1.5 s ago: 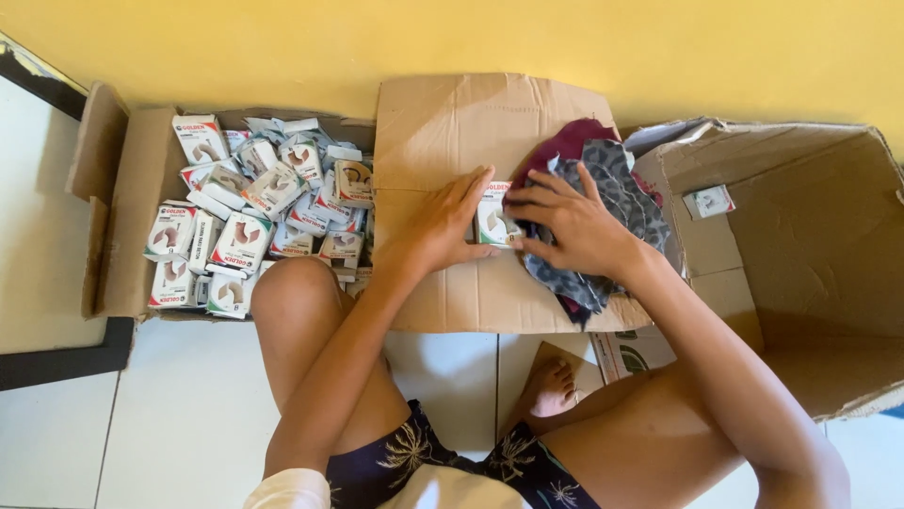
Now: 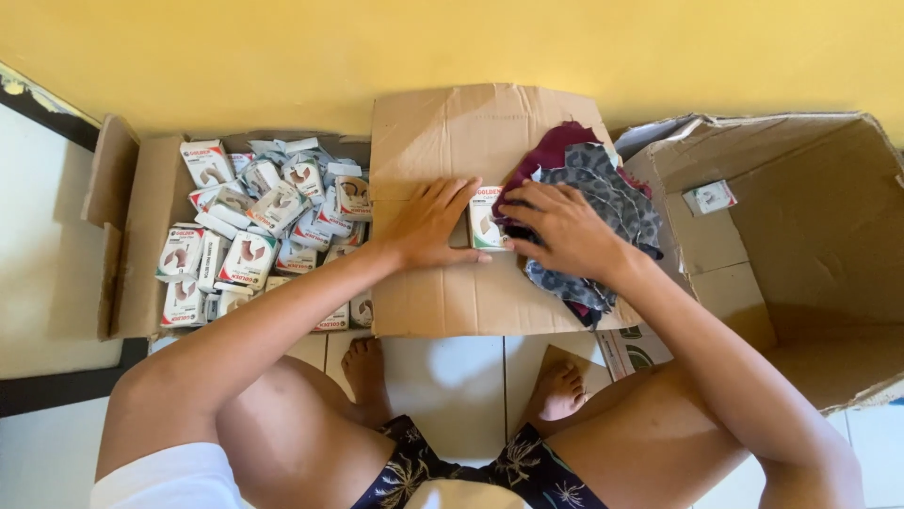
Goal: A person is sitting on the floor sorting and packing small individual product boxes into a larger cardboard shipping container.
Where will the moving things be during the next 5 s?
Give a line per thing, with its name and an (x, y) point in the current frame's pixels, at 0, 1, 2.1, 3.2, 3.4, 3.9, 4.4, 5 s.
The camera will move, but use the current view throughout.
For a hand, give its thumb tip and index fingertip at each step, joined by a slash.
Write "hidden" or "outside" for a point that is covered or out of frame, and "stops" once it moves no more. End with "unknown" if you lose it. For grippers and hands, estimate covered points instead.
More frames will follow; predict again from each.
right hand: (504, 249)/(501, 215) (501, 241)/(499, 218) (487, 264)/(477, 239) (503, 263)/(498, 238) (508, 265)/(512, 254) (515, 245)/(512, 226) (512, 243)/(510, 213) (500, 225)/(498, 204)

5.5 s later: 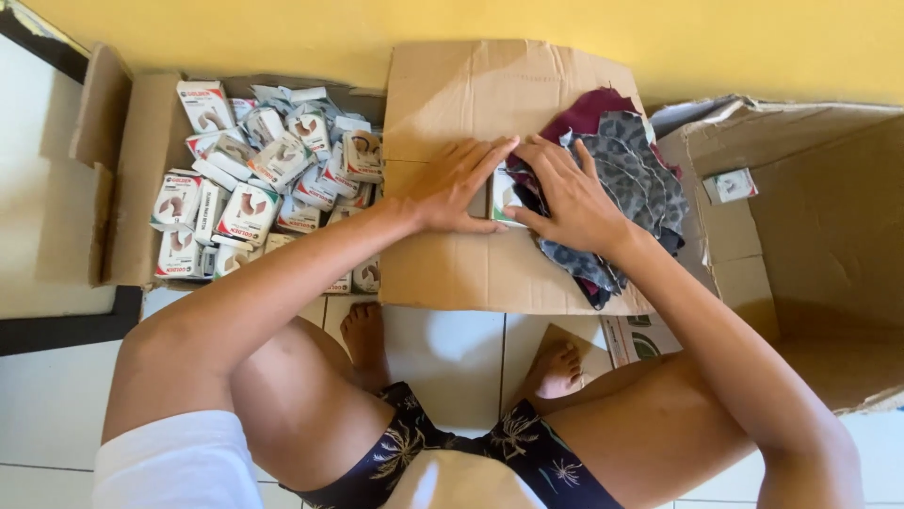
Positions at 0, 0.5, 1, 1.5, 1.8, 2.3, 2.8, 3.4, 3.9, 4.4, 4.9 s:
maroon and gray patterned cloth: (602, 192) (600, 188) (599, 182) (597, 198) (602, 199) (615, 200) (623, 198) (606, 192) (601, 190) stops
right hand: (504, 214)/(510, 151) (517, 188)/(518, 182) (508, 173)/(508, 172) (514, 215)/(513, 210) (530, 225)/(532, 222) (544, 211)/(542, 204) (549, 184)/(546, 175) (516, 184)/(518, 179) (509, 184)/(506, 182) (513, 201)/(509, 194) (509, 222)/(503, 213)

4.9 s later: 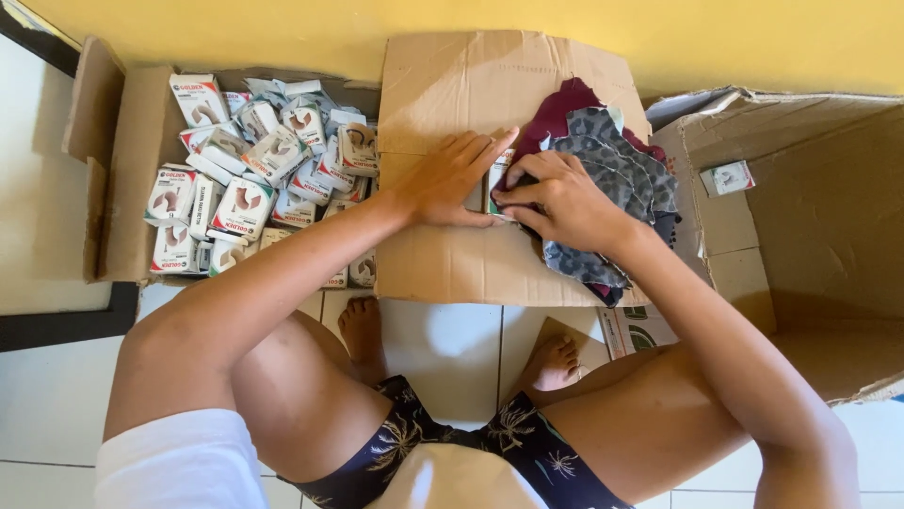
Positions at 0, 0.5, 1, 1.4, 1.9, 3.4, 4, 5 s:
right hand: (504, 215)/(498, 206) (525, 221)/(522, 214) (526, 206)/(526, 199) (525, 206)/(534, 203) (529, 224)/(541, 226) (509, 196)/(507, 171) (510, 200)/(504, 183) (504, 190)/(498, 181)

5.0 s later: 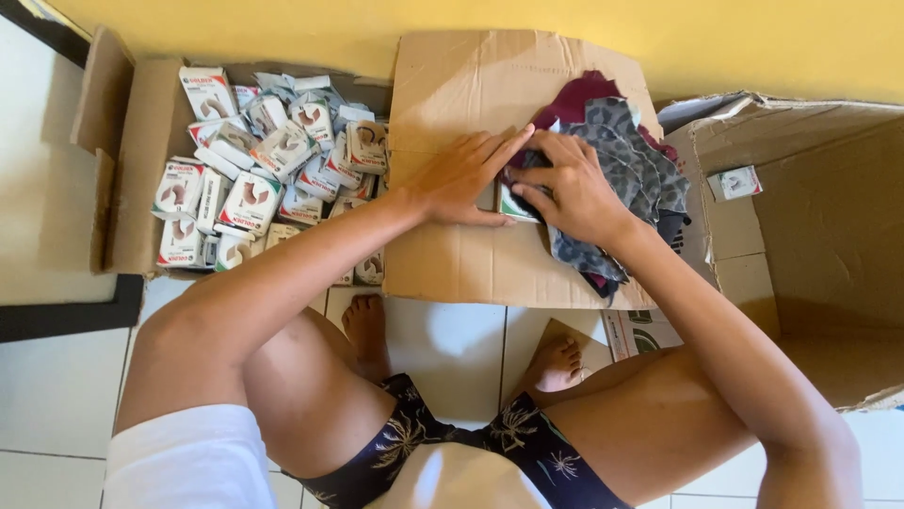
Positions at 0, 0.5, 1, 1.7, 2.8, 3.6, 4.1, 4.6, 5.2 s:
maroon and gray patterned cloth: (602, 182) (600, 189) (610, 193) (627, 186) (608, 175) (613, 193) (617, 182) (618, 173) (621, 176)
right hand: (515, 191)/(508, 182) (518, 209)/(511, 199) (542, 227)/(534, 225) (561, 187)/(554, 169) (519, 186)/(518, 181) (554, 217)/(546, 214) (545, 203)/(532, 192) (546, 192)/(536, 188) (549, 215)/(541, 194)

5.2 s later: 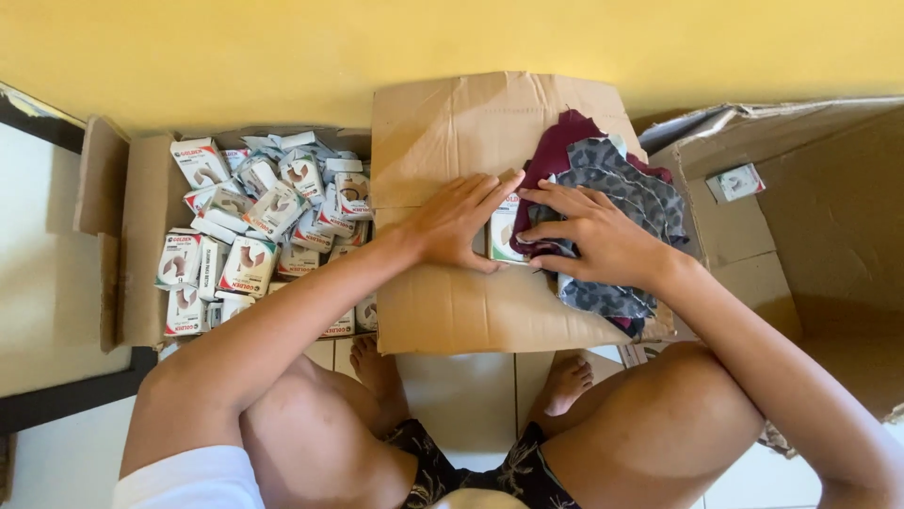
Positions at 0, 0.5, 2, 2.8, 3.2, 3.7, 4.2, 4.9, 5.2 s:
left hand: (502, 271)/(525, 177) (502, 278)/(518, 189) (521, 276)/(528, 185) (514, 273)/(519, 183) (514, 271)/(520, 187) (514, 274)/(517, 187) (511, 275)/(516, 183) (512, 270)/(508, 195) (511, 270)/(509, 198)
right hand: (532, 268)/(522, 245) (534, 279)/(528, 241) (534, 266)/(531, 232) (529, 269)/(527, 234) (522, 257)/(523, 226) (526, 267)/(529, 218) (525, 256)/(531, 210) (529, 248)/(529, 221) (526, 254)/(529, 241)

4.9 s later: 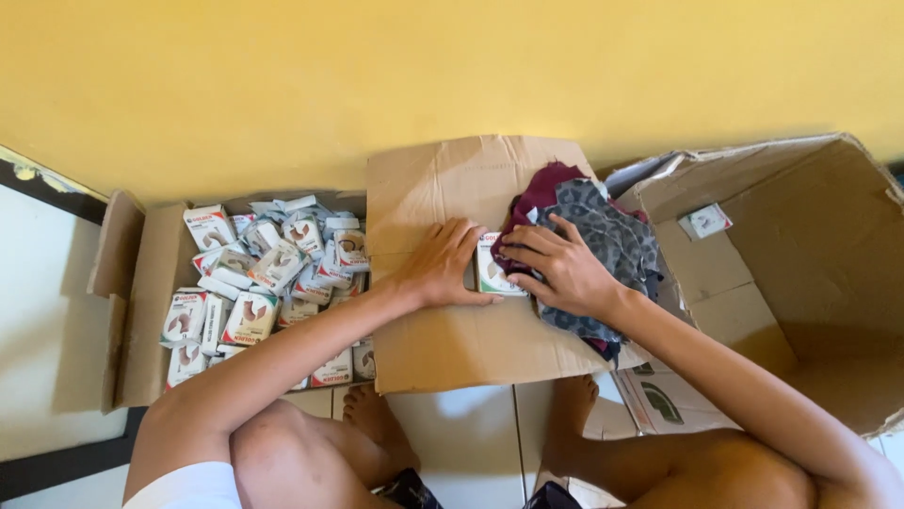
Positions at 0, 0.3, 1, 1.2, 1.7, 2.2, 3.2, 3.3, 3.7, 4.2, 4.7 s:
right hand: (508, 278)/(507, 255) (505, 283)/(509, 272) (500, 299)/(493, 275) (507, 298)/(504, 273) (496, 304)/(489, 286) (496, 288)/(486, 259) (515, 290)/(512, 264) (512, 305)/(508, 285) (511, 304)/(517, 291) (513, 269)/(513, 256) (503, 261)/(501, 250)

